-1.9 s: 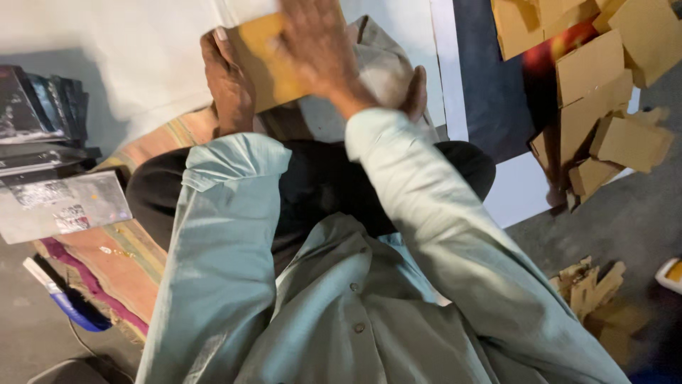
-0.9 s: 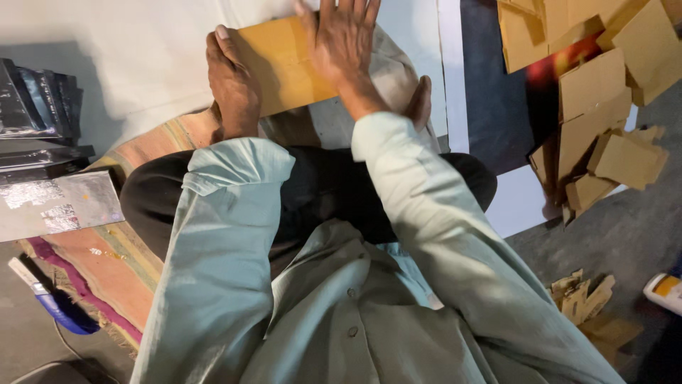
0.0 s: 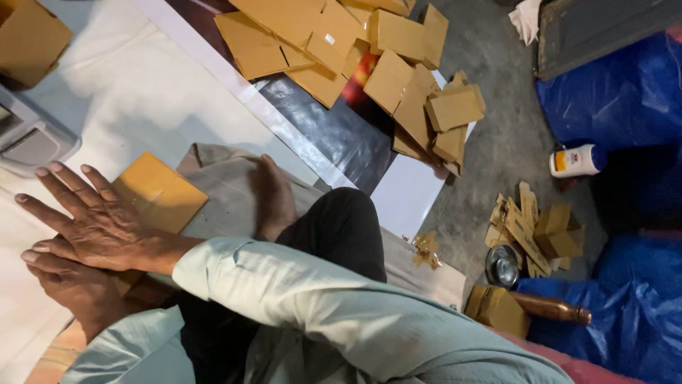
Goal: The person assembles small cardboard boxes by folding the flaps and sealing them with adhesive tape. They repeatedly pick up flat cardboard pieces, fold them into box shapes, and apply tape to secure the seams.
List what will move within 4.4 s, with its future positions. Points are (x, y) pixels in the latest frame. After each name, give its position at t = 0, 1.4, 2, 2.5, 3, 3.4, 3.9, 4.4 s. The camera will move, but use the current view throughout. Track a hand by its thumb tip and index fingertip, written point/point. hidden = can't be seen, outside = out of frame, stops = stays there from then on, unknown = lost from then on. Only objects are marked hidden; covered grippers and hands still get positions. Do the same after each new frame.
small brown cardboard box: (144, 213) (133, 334) (177, 380) (212, 300) outside hidden hidden hidden
left hand: (34, 241)/(61, 232) outside/(53, 288) outside/(63, 366) (59, 305)/(72, 282) (204, 244)/(178, 252) (199, 250)/(172, 255) (182, 259)/(174, 258) (176, 249)/(169, 252)
right hand: (37, 248)/(19, 196) (252, 218)/(225, 199) (258, 267)/(244, 270) (274, 262)/(262, 256) (194, 9)/(187, 11) (172, 203)/(165, 192) (183, 246)/(184, 239) (173, 237)/(192, 226)

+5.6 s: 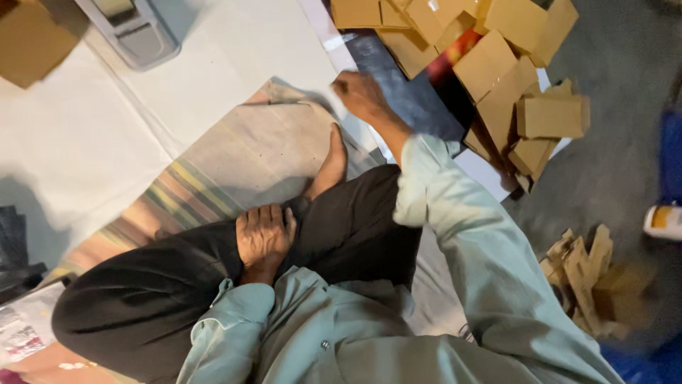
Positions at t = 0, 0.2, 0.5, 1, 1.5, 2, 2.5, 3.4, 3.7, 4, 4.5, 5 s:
small brown cardboard box: (360, 13) (360, 13) outside (356, 5) (254, 235) (298, 245) (270, 297) (230, 170) (227, 165) (231, 176) (230, 184) (228, 174)
left hand: (289, 210)/(276, 215) (287, 204)/(275, 208) (287, 199)/(275, 202) (262, 187)/(260, 181) (243, 241)/(256, 202) (282, 178)/(242, 144) (225, 235)/(157, 180) (164, 174)/(149, 147) (192, 167)/(155, 144) (196, 176)/(162, 148) (201, 199)/(184, 164) (196, 177)/(172, 149)
right hand: (334, 90)/(339, 87) (344, 51)/(354, 28) (358, 32)/(362, 10) (442, 16)/outside (277, 224)/(268, 199) (302, 296)/(293, 236) (314, 280)/(305, 251) (286, 120)/(287, 110) (265, 147)/(274, 108) (279, 145)/(270, 118) (272, 136)/(262, 130) (268, 151)/(269, 115)

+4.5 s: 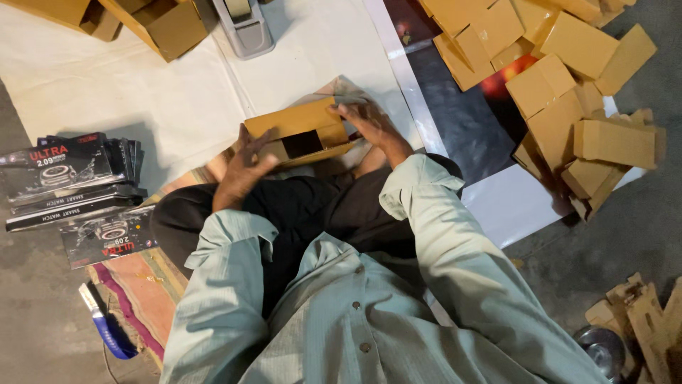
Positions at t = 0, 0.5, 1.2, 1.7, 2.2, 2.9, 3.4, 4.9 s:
left hand: (274, 150)/(265, 126) (272, 136)/(259, 112) (273, 136)/(252, 122) (267, 138)/(236, 119) (278, 129)/(245, 123) (308, 131)/(285, 107) (307, 127)/(282, 103) (227, 57)/(242, 60)
right hand: (337, 108)/(329, 106) (331, 127)/(337, 98) (335, 119)/(332, 112) (338, 113)/(334, 95) (326, 110)/(333, 93) (326, 119)/(334, 104) (333, 118)/(335, 118) (364, 62)/(366, 54)

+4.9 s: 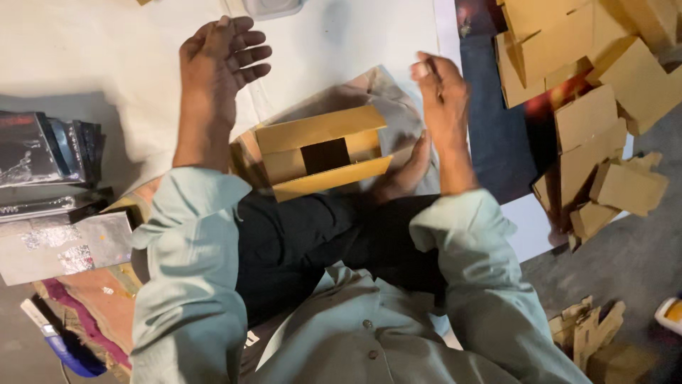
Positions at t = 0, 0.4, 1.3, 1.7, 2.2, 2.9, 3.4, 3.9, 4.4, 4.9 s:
small brown cardboard box: (322, 153) (318, 148) (315, 147) (315, 147) (315, 147) (315, 147) (315, 147) (315, 147) (297, 158) (292, 141)
strip of clear adhesive tape: hidden hidden outside outside (297, 14) (295, 34) (304, 49) (320, 197) (324, 191) (317, 156)
left hand: (225, 21)/(248, 26) (233, 6)/(253, 10) (281, 23)/outside (262, 11)/outside outside outside/(298, 7) (294, 18)/(298, 21) (296, 187)/(295, 161) (306, 175)/(301, 157) (292, 170)/(284, 153)
right hand: (420, 75)/(423, 61) (325, 123)/(326, 102) outside outside (304, 38)/(317, 31) (303, 52)/(306, 58) (307, 77)/(308, 79) (341, 205)/(345, 192) (342, 196)/(364, 156) (343, 148)/(364, 102)

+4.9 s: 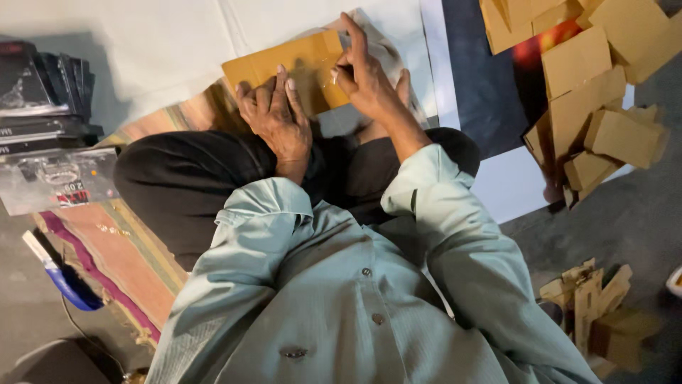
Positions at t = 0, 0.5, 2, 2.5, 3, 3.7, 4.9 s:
small brown cardboard box: (290, 75) (290, 74) (291, 68) (294, 80) (292, 81) (292, 85) (310, 79)
strip of clear adhesive tape: (312, 75) (306, 74) (294, 64) (291, 74) (291, 78) (292, 82) hidden
left hand: (290, 83)/(282, 67) (284, 80)/(271, 67) (287, 82)/(275, 63) (285, 86)/(260, 69) (263, 97)/(240, 72) (227, 84)/(223, 75) (253, 74)/(250, 65)
right hand: (337, 75)/(350, 18) (330, 64)/(349, 20) (315, 104)/(310, 67) (310, 115)/(300, 65) (297, 133)/(285, 61) (303, 173)/(297, 141) (269, 135)/(278, 77)

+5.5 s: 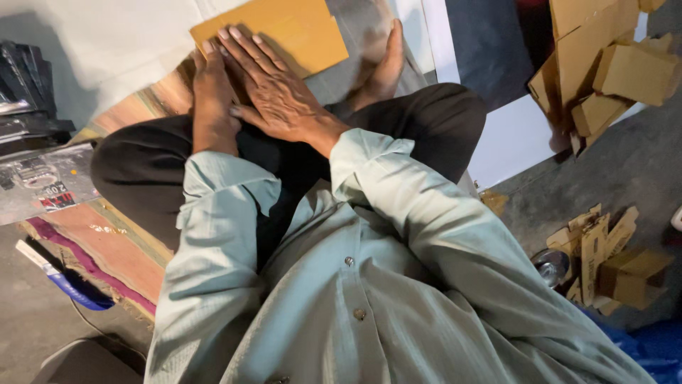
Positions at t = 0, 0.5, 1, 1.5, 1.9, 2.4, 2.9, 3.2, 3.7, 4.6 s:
small brown cardboard box: (275, 37) (265, 50) (265, 45) (269, 37) (274, 42) (263, 29) (283, 51) (283, 52) (293, 38) hidden
left hand: (207, 46)/(206, 38) (214, 48)/(205, 38) (210, 45)/(205, 38) (212, 44)/(204, 39) (206, 44)/(203, 41) (167, 76)/(172, 27) (223, 53)/(234, 53) (249, 88)/(254, 81) (274, 139)/(263, 129) (314, 111)/(300, 110)
right hand: (229, 115)/(225, 48) outside outside outside outside (354, 29)/(333, 11) (360, 27)/(378, 31) (338, 43)/(358, 37) (353, 65)/(356, 66) outside

